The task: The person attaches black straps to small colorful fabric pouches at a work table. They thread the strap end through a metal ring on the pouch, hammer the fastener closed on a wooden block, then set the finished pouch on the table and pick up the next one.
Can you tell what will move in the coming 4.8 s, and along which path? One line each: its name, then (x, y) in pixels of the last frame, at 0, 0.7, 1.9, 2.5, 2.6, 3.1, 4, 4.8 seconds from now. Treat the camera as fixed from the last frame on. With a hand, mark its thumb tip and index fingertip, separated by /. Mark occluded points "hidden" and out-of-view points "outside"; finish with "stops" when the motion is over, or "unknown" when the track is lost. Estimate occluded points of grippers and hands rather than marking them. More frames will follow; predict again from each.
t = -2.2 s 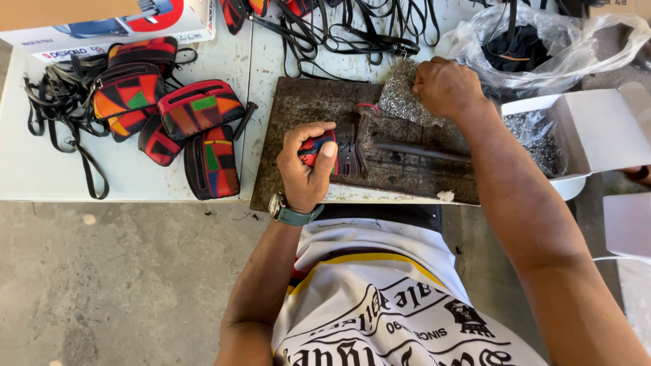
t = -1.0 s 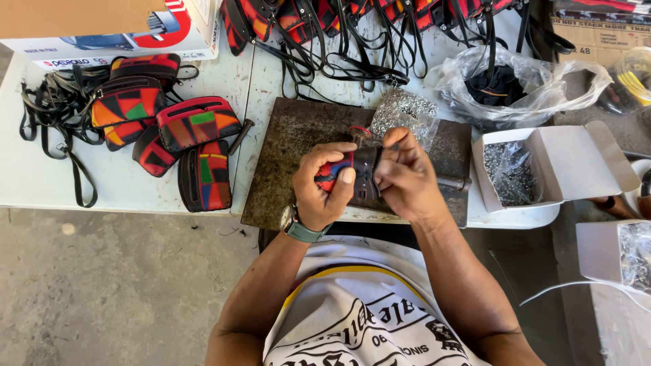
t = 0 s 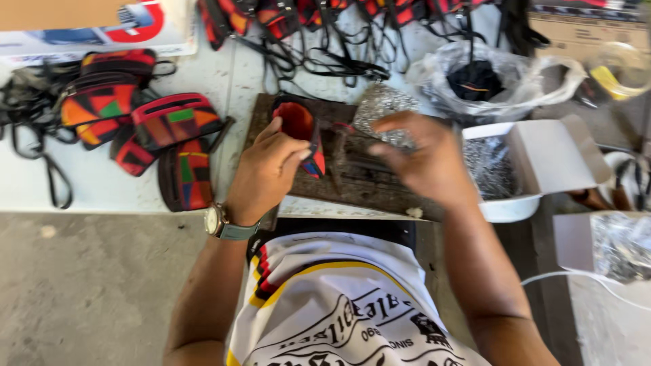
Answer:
colorful patchwork pouch: (299, 134) (266, 138) stops
black wrist strap with metal ring: (346, 68) (387, 40) (334, 172) (338, 178) (351, 176) (361, 181) (351, 179) (352, 195)
small black leather tab: hidden hidden hidden (505, 76) (471, 103) (397, 116) (370, 149) (376, 172)
left hand: (307, 158)/(302, 152) (278, 156)/(271, 153) (337, 123)/(345, 120) (349, 140)/(353, 127) (355, 134)/(358, 125) (356, 135)/(361, 131) (350, 150)/(356, 142) (362, 175)/(369, 162)
right hand: (376, 151)/(383, 132) (412, 55)/(413, 45) (478, 73)/(484, 67) (499, 80)/(514, 63) (465, 103)/(482, 83) (399, 128)/(405, 118) (377, 162)/(381, 151) (387, 182)/(389, 174)

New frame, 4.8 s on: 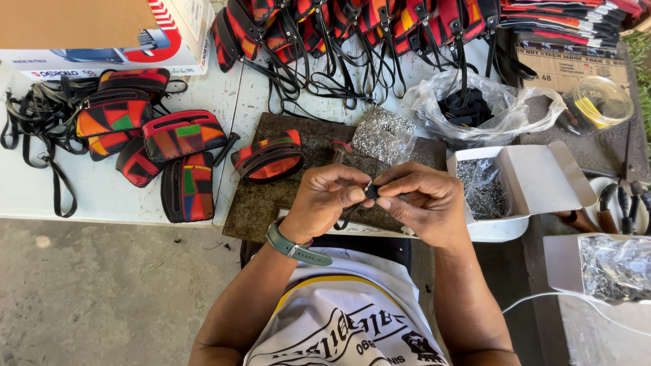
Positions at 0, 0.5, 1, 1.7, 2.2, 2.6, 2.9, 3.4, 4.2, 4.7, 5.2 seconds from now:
colorful patchwork pouch: (267, 157) (267, 157) (267, 157) (267, 157) (267, 157) (267, 157) (267, 157) (267, 157) (267, 157) (267, 157) (290, 138)
black wrist strap with metal ring: (349, 212) hidden hidden hidden hidden hidden hidden hidden hidden (339, 198) (339, 207)
small black leather tab: (372, 191) (381, 218) (379, 212) (401, 260) (387, 222) (364, 210) (371, 203) (358, 203) (345, 207) (372, 177) (379, 171)
left hand: (359, 194)/(366, 181) (366, 226)/(373, 207) (369, 223)/(371, 207) (385, 273)/(390, 256) (376, 233)/(376, 214) (366, 222)/(368, 202) (361, 214)/(363, 192) (361, 215)/(363, 194) (351, 220)/(347, 185) (307, 150)/(307, 160) (290, 139)/(287, 167)
right hand: (383, 200)/(385, 193) (389, 226)/(396, 217) (385, 218)/(391, 210) (402, 264)/(420, 260) (393, 233)/(404, 222) (378, 220)/(388, 216) (378, 216)/(394, 195) (375, 209)/(382, 203) (358, 214)/(351, 199) (371, 182)/(377, 167) (374, 176)/(374, 170)

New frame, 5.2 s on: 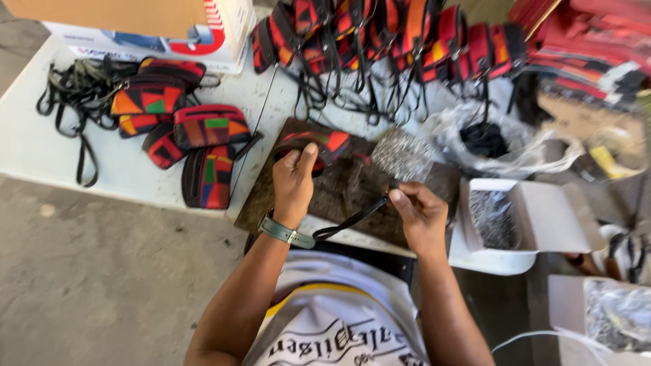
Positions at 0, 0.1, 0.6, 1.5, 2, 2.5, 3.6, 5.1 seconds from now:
colorful patchwork pouch: (313, 146) (335, 154) (345, 170) (326, 177) (325, 175) (347, 163) (337, 163) (343, 184)
black wrist strap with metal ring: (351, 220) (340, 227) (352, 229) (319, 254) (315, 248) (339, 234) (359, 247) (355, 257)
small black leather tab: (395, 190) (369, 187) (347, 187) (322, 197) (317, 195) (345, 185) (361, 189) (338, 181)
left hand: (313, 148)/(306, 173) (317, 159)/(315, 180) (340, 190)/(345, 184) (316, 188)/(322, 174) (307, 187)/(313, 179) (338, 175)/(345, 165) (355, 191)/(357, 191) (322, 173)/(317, 185)
right hand: (389, 194)/(390, 189) (373, 195)/(375, 187) (356, 196)/(359, 194) (465, 139)/(469, 133) (505, 212)/(503, 210) (497, 221)/(490, 219) (368, 194)/(395, 184) (353, 212)/(354, 192)

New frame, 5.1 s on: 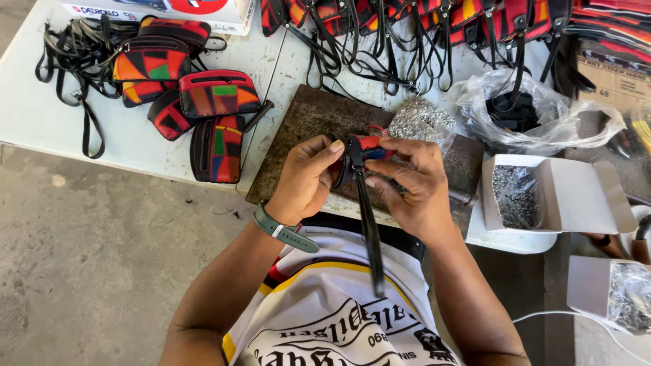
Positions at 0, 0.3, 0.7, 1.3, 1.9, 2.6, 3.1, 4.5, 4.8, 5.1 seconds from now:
colorful patchwork pouch: (361, 155) (362, 157) (357, 164) (349, 162) (350, 169) (351, 169) (354, 168) (357, 166) (357, 165) (365, 166)
black wrist strap with metal ring: (370, 232) (363, 234) (352, 231) (342, 115) (344, 126) (353, 133) (359, 136) (352, 112) (355, 106) (363, 109)
left hand: (336, 143)/(331, 156) (338, 146)/(335, 157) (336, 142)/(337, 153) (341, 159)/(343, 154) (342, 159)/(345, 161) (344, 159)/(343, 161) (337, 152)/(341, 166) (345, 155)/(342, 160) (344, 151)/(342, 162) (352, 154)/(351, 162)
right hand: (369, 185)/(371, 163) (366, 189)/(367, 167) (355, 183)/(356, 162) (362, 163)/(364, 132) (362, 174)/(359, 156) (365, 174)/(363, 157) (365, 176)/(374, 155) (512, 200)/(510, 197) (519, 188)/(522, 187) (482, 182)/(482, 173)

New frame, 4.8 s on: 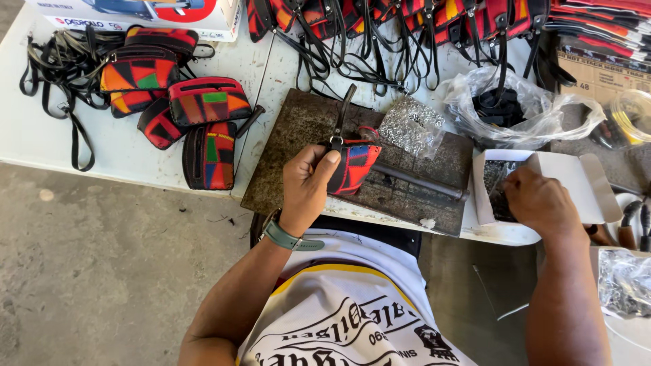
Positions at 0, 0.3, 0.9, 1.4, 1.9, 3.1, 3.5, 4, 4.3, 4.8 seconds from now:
colorful patchwork pouch: (350, 166) (357, 167) (356, 165) (358, 166) (374, 152) (355, 170) (315, 251) (321, 251) (310, 255) (290, 261)
black wrist strap with metal ring: (345, 108) (353, 110) (364, 112) (367, 108) (363, 110) (344, 124) (353, 210) (362, 225) (352, 230) (343, 232)
small black leather tab: (336, 147) (347, 148) (350, 149) (359, 150) (370, 154) (344, 152) (319, 222) (338, 223) (329, 229) (308, 234)
left hand: (336, 153)/(335, 163) (344, 155)/(344, 163) (349, 155)/(346, 160) (357, 159)/(353, 159) (367, 168)/(363, 161) (337, 160)/(338, 162) (311, 225)/(318, 226) (314, 91)/(306, 90) (309, 108)/(301, 100) (254, 123)/(249, 117)
right hand: (508, 181)/(511, 180) (472, 176)/(472, 168) (379, 184)/(373, 157) (369, 172)/(384, 160) (377, 168)/(402, 156) (417, 291)/(446, 276) (342, 280)/(338, 254) (341, 271)/(346, 245) (329, 281)/(340, 255) (315, 282)/(321, 256)

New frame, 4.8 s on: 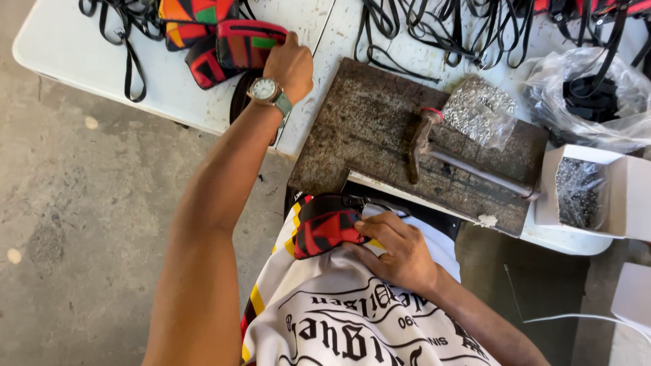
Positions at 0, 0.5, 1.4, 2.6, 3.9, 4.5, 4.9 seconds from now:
colorful patchwork pouch: (328, 226) (320, 212) (324, 210) (334, 207) (329, 212) (325, 207) (324, 216)
black wrist strap with metal ring: (387, 206) (371, 194) (371, 198) (376, 190) hidden (304, 150) (285, 156)
small black leather tab: (350, 202) (339, 190) (337, 198) hidden hidden hidden hidden
metal rivet punch: (313, 71) (313, 73) (318, 181) (324, 194) (334, 199) (322, 193) (300, 194)
left hand: (304, 77)/(300, 70) (305, 76)/(307, 61) (329, 193)/(328, 184) (337, 189)/(336, 172) (332, 208)/(331, 190) (316, 200)/(313, 192) (311, 201)/(306, 194)
right hand: (348, 251)/(360, 226) (344, 234)/(347, 213) (342, 233)/(342, 221) outside (340, 178)/(337, 167) (343, 226)/(353, 202) (336, 240)/(343, 212)

